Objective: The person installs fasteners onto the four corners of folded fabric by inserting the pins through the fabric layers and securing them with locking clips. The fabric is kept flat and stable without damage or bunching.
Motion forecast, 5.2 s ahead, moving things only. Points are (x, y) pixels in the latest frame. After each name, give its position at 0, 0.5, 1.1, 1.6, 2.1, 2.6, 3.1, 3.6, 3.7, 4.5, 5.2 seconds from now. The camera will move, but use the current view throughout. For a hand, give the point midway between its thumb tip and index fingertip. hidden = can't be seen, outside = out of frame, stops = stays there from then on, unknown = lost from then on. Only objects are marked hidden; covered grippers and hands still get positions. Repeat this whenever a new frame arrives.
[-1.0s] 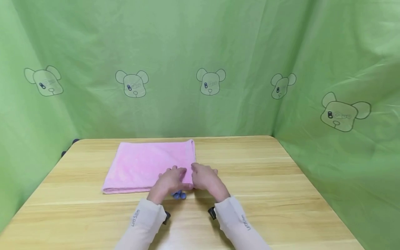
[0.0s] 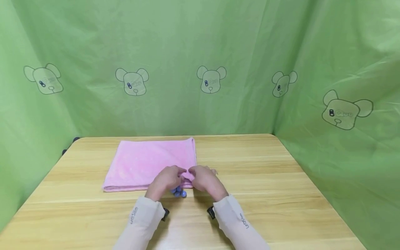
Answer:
small clear fastener pin: hidden hidden hidden hidden hidden hidden hidden (199, 167) (196, 166) (190, 168) (190, 168)
right hand: (201, 175) (201, 170) (202, 169) (212, 166) (214, 178) (217, 180) (216, 178) (210, 170) (206, 168) (200, 171) (200, 173)

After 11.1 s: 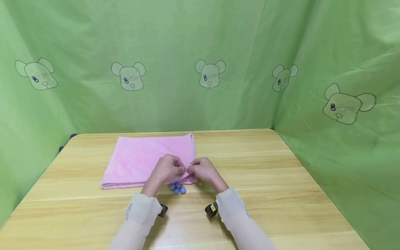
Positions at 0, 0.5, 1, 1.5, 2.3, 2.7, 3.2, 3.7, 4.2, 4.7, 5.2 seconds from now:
round blue fastener cap: (173, 187) hidden hidden hidden hidden hidden hidden (175, 163) (181, 160) stops
left hand: (193, 170) (187, 186) (187, 188) (181, 185) (183, 184) (183, 179) (184, 176) (186, 165) (193, 159) stops

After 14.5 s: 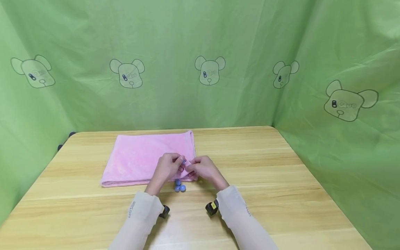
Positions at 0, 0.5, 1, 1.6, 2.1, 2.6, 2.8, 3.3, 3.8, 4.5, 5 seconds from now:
left hand: (194, 160) (196, 159) (197, 158) (197, 160) (195, 165) (180, 155) (174, 156) (167, 160) (167, 154) (196, 173) (195, 169)
right hand: (197, 169) (197, 167) (194, 160) (194, 160) (196, 160) (202, 158) (203, 158) (203, 158) (202, 159) (200, 160) (200, 164)

